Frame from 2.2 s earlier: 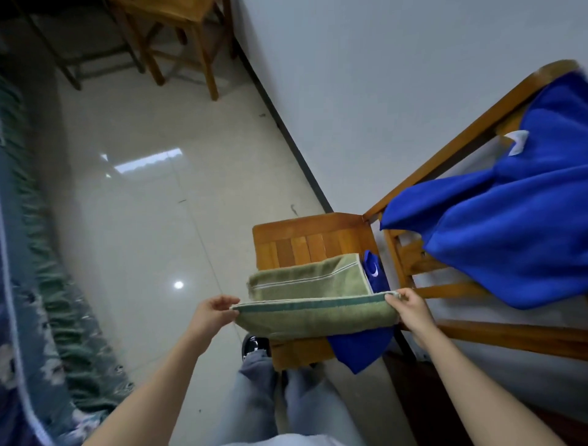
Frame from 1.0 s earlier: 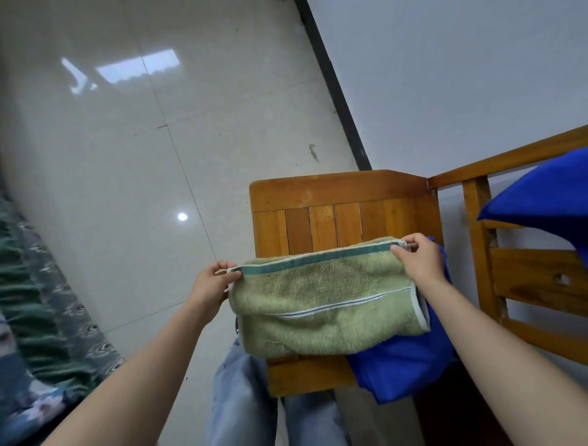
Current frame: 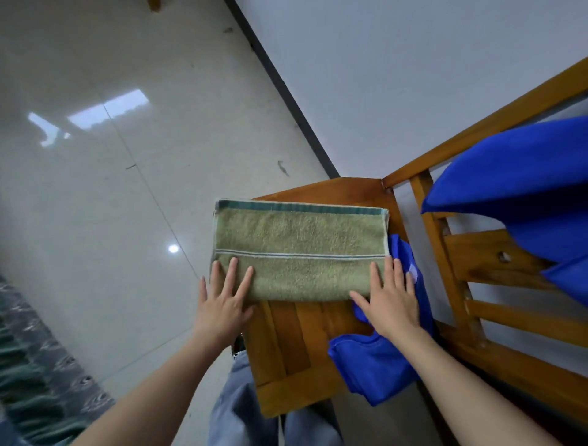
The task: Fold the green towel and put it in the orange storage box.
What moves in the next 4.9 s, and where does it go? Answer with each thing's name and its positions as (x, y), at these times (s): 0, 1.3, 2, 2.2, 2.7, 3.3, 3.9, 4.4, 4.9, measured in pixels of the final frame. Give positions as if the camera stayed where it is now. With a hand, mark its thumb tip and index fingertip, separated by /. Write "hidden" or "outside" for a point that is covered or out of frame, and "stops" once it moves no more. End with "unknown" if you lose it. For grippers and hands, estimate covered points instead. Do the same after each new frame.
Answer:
green towel: (301, 250) (295, 245) (292, 255) (289, 254) (287, 267) (275, 316) (255, 283) hidden hidden
left hand: (255, 312)/(245, 272) (252, 272)/(255, 254) (284, 247)/(275, 218) (283, 245)/(266, 218) (277, 345)/(284, 278) (260, 358)/(267, 342) (178, 347)/(168, 334) unknown
right hand: (352, 286)/(376, 257) (279, 255)/(285, 236) (294, 253)/(305, 222) (292, 252)/(299, 220) (298, 333)/(301, 285) (290, 348)/(288, 350) (311, 301)/(310, 307) unknown

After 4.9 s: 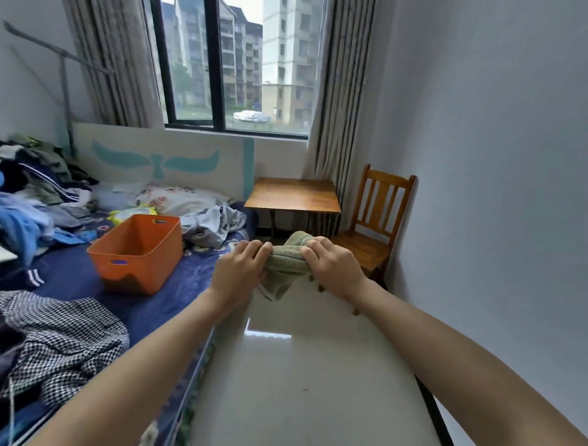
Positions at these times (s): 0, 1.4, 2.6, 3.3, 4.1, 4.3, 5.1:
green towel: (287, 263) (279, 214) (203, 210) (155, 207) (143, 223) (136, 229) (153, 249)
left hand: (264, 264)/(267, 242) (266, 226)/(270, 206) (202, 225)/(193, 206) (151, 218)/(143, 204) (134, 225)/(130, 226) (147, 239)/(137, 235) (159, 251)/(154, 256)
right hand: (306, 254)/(305, 251) (292, 206)/(289, 208) (215, 212)/(206, 203) (170, 209)/(160, 203) (147, 218)/(141, 219) (154, 227)/(146, 225) (162, 245)/(158, 249)

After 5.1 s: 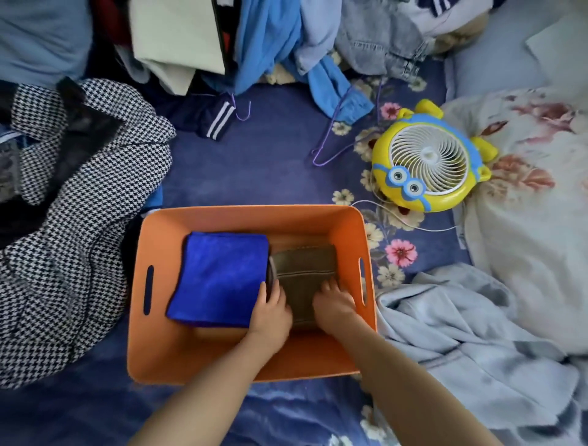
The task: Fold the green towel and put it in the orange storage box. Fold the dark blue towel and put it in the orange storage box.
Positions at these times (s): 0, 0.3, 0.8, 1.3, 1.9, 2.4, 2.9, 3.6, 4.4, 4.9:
green towel: (303, 283) (308, 298) (308, 298) hidden hidden hidden hidden hidden hidden hidden
left hand: (289, 312)/(286, 295) (266, 314)/(262, 282) (129, 439)/(96, 423) unknown
right hand: (319, 301)/(318, 286) (344, 286)/(337, 268) (350, 347)/(330, 282) outside unknown

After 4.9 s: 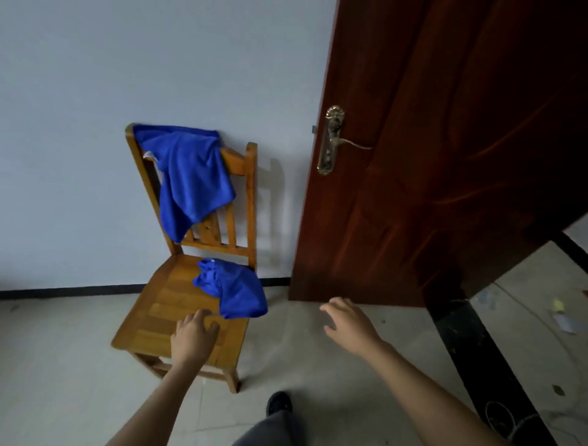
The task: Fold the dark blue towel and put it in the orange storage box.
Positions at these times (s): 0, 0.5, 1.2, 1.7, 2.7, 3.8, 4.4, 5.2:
dark blue towel: (231, 288) (231, 288) (231, 288) (229, 287) (199, 280) (129, 237) (142, 241) (106, 248)
left hand: (213, 322)/(206, 312) (206, 304)/(199, 305) (226, 310)/(225, 315) (225, 295)/(215, 300) (161, 260)/(168, 257) (29, 126)/(39, 135) (37, 154)/(44, 144) outside
right hand: (323, 321)/(319, 300) (294, 259)/(286, 249) (253, 265)/(248, 264) (239, 281)/(233, 275) (183, 249)/(179, 255) (102, 156)/(63, 140) (106, 180)/(86, 187) (131, 152)/(133, 152)

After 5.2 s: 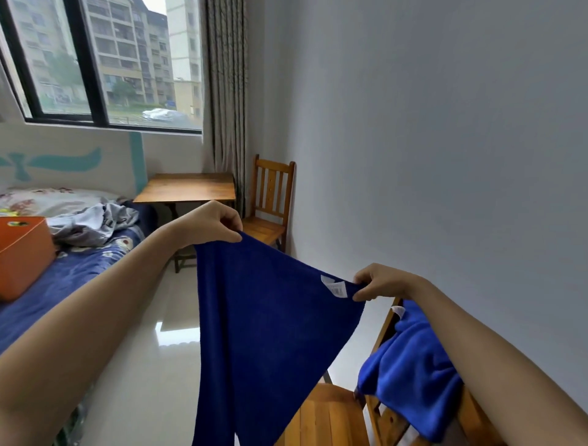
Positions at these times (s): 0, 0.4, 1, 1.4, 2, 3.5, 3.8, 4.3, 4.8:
dark blue towel: (266, 331) (265, 331) (301, 299) (312, 270) (310, 413) (291, 443) outside outside outside
left hand: (239, 236)/(241, 239) (207, 253)/(214, 252) (236, 197)/(239, 197) (241, 184)/(242, 185) (205, 360)/(208, 364) (232, 410)/(233, 409) (236, 408)/(240, 406) (241, 422)/(245, 417) (245, 422)/(247, 421)
right hand: (355, 298)/(354, 299) (365, 251)/(367, 254) (397, 211)/(393, 209) (412, 201)/(405, 201) (418, 364)/(411, 364) (360, 421)/(356, 429) (348, 412)/(344, 416) (337, 427)/(347, 419) (348, 411)/(347, 418)

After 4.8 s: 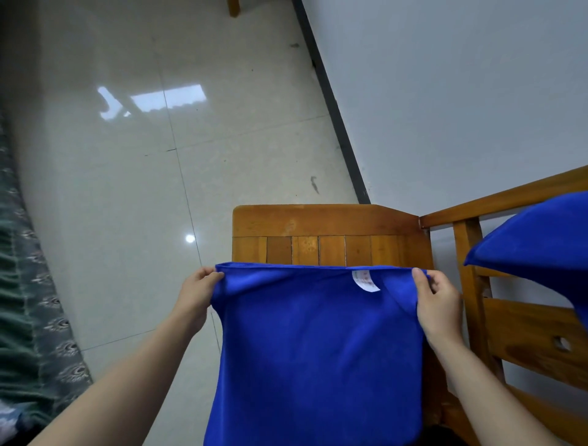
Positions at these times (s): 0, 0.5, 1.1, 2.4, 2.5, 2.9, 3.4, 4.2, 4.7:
dark blue towel: (319, 354) (318, 354) (317, 323) (307, 338) (302, 344) (307, 332) (311, 317) (313, 276) (325, 284)
left hand: (221, 275)/(224, 276) (216, 269)/(220, 263) (233, 316)/(210, 290) (178, 421)/(167, 391) (172, 424)/(167, 404) (155, 426)/(166, 410) (181, 312)/(184, 311) (284, 285)/(271, 249) (302, 287)/(284, 262)
right hand: (415, 268)/(412, 279) (426, 262)/(432, 291) (393, 316)/(412, 297) (419, 436)/(418, 428) (425, 443)/(415, 436) (428, 423)/(428, 404) (441, 313)/(435, 314) (352, 290)/(360, 265) (363, 289)/(378, 270)

